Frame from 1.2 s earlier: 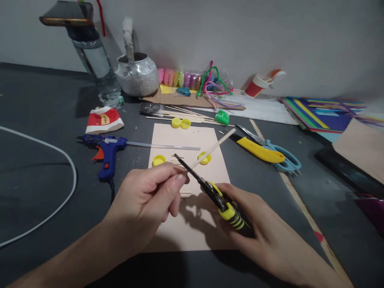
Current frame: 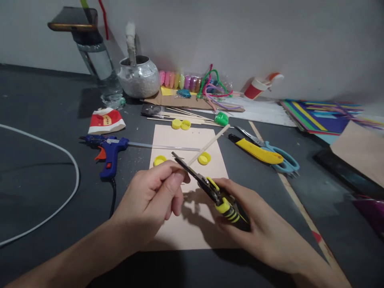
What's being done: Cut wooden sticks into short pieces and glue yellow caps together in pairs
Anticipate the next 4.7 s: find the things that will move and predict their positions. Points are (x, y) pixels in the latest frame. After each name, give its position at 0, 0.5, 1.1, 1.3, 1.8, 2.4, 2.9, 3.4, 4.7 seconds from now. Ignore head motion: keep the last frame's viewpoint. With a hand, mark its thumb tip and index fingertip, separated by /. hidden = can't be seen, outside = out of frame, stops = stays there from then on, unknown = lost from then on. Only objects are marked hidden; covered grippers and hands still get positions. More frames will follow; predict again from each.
black and yellow snips: (216, 197) (217, 199) (217, 197) (217, 198) (249, 174) (251, 171) (264, 176) (264, 176) (268, 178)
flat wooden stick: (206, 147) (210, 152) (209, 149) (209, 150) (199, 144) (211, 166) (191, 184) (187, 177) hidden
left hand: (183, 173)/(186, 189) (185, 174)/(189, 188) (182, 174)/(186, 193) (182, 176)/(184, 200) (178, 171)/(186, 177) (183, 180)/(190, 178) (184, 188)/(181, 201) (179, 180)/(180, 191) (192, 185)/(197, 192)
right hand: (222, 214)/(207, 188) (226, 219)/(207, 193) (219, 212)/(206, 188) (224, 216)/(208, 192) (243, 191)/(239, 165) (260, 170)/(255, 163) (199, 188)/(201, 196) (197, 182)/(195, 189) (275, 196)/(275, 172)

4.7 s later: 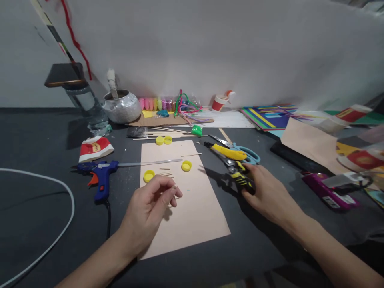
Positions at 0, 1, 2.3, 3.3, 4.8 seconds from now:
black and yellow snips: (236, 172) (195, 194) (194, 195) (199, 189) hidden
left hand: (172, 187)/(177, 192) (168, 183)/(173, 190) (164, 184)/(167, 183) (164, 179)/(166, 180) (161, 179)/(169, 178)
right hand: (243, 185)/(239, 166) (200, 207)/(196, 186) (201, 204)/(200, 198) (201, 205)/(201, 195) unknown

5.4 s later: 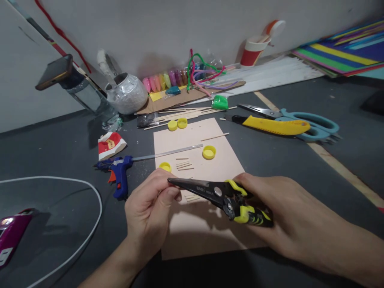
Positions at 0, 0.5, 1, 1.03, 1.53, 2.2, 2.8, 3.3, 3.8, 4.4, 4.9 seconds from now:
black and yellow snips: (226, 197) (227, 199) (227, 198) (227, 198) (229, 195) (227, 196) (226, 196) (226, 195) (228, 189) (224, 195) (247, 149)
flat wooden stick: hidden hidden (170, 178) (170, 178) hidden hidden hidden hidden (178, 179) (166, 170) (159, 163)
left hand: (174, 184)/(185, 198) (175, 183)/(185, 195) (173, 182)/(186, 198) (174, 182)/(186, 199) (174, 181)/(185, 196) (176, 180)/(183, 189) (176, 181)/(179, 185) (177, 183)/(177, 182) (178, 181)/(176, 181) (178, 180)/(174, 182) (163, 161)/(168, 166)

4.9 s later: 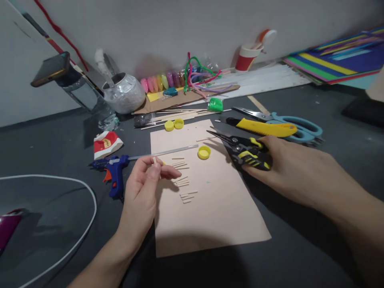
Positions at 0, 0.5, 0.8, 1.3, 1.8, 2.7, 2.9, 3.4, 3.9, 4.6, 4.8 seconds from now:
black and yellow snips: (240, 150) (257, 153) (258, 127) (204, 130) (207, 139) (216, 139) (210, 142) (221, 150) (217, 185) (215, 188) (214, 187)
flat wooden stick: (155, 162) (154, 165) (154, 169) (155, 178) (159, 186) (215, 253) (219, 255) (172, 197) (169, 185) (167, 193) (168, 193)
left hand: (160, 160)/(164, 165) (165, 165)/(164, 170) (163, 163)/(157, 186) (177, 168)/(173, 184) (179, 175)/(183, 166) (198, 241)/(205, 260) (195, 241)/(204, 258) (177, 196)/(174, 214) (168, 182)/(175, 189) (166, 183)/(177, 187) (165, 182)/(176, 188)
right hand: (243, 163)/(264, 157) (267, 168)/(275, 159) (263, 147)/(258, 133) (205, 139)/(209, 132) (200, 166)/(199, 159) (197, 165)/(197, 148) (196, 166)/(195, 150) (211, 175)/(206, 158) (217, 193)/(214, 180) (216, 198)/(211, 178) (215, 197)/(211, 179)

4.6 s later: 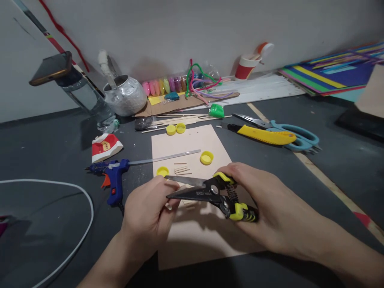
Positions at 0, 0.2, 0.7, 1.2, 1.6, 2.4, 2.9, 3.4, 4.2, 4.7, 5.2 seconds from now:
flat wooden stick: (173, 202) (173, 201) (168, 216) (165, 217) (163, 214) (151, 209) (148, 211) (148, 210) (152, 210) (155, 211) (158, 207)
left hand: (172, 191)/(183, 195) (170, 189)/(181, 196) (168, 198)/(185, 201) (170, 193)/(183, 197) (166, 191)/(182, 191) (164, 184)/(176, 190) (167, 186)/(174, 194) (178, 178)/(178, 179) (170, 185)/(180, 192) (170, 184)/(178, 196) (169, 184)/(178, 195)
right hand: (222, 206)/(217, 186) (221, 205)/(217, 186) (220, 209)/(219, 193) (223, 206)/(226, 202) (220, 208)/(219, 196) (223, 211)/(224, 204) (221, 208)/(227, 204) (223, 211)/(231, 205) (224, 209)/(229, 202) (227, 210)/(234, 206) (219, 209)/(230, 202)

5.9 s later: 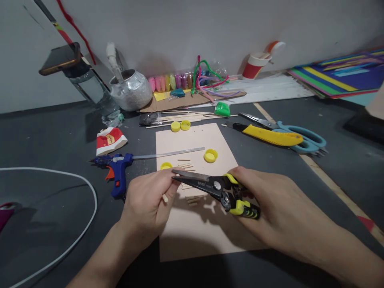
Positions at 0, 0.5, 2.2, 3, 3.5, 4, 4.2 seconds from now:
black and yellow snips: (223, 192) (223, 188) (237, 168) (238, 171) (229, 199) (230, 199) (228, 196)
flat wooden stick: (167, 196) (168, 188) (171, 185) (171, 189) (172, 198) (164, 207) (162, 206)
left hand: (176, 178)/(183, 185) (177, 176)/(178, 191) (181, 179)/(192, 188) (179, 179)/(192, 190) (182, 186)/(200, 198) (180, 190)/(196, 193) (179, 185)/(193, 194)
right hand: (223, 202)/(237, 199) (238, 198)/(243, 196) (234, 182)/(244, 179) (228, 187)/(228, 172) (227, 208)/(232, 201) (232, 206)/(238, 204) (233, 205)/(234, 201)

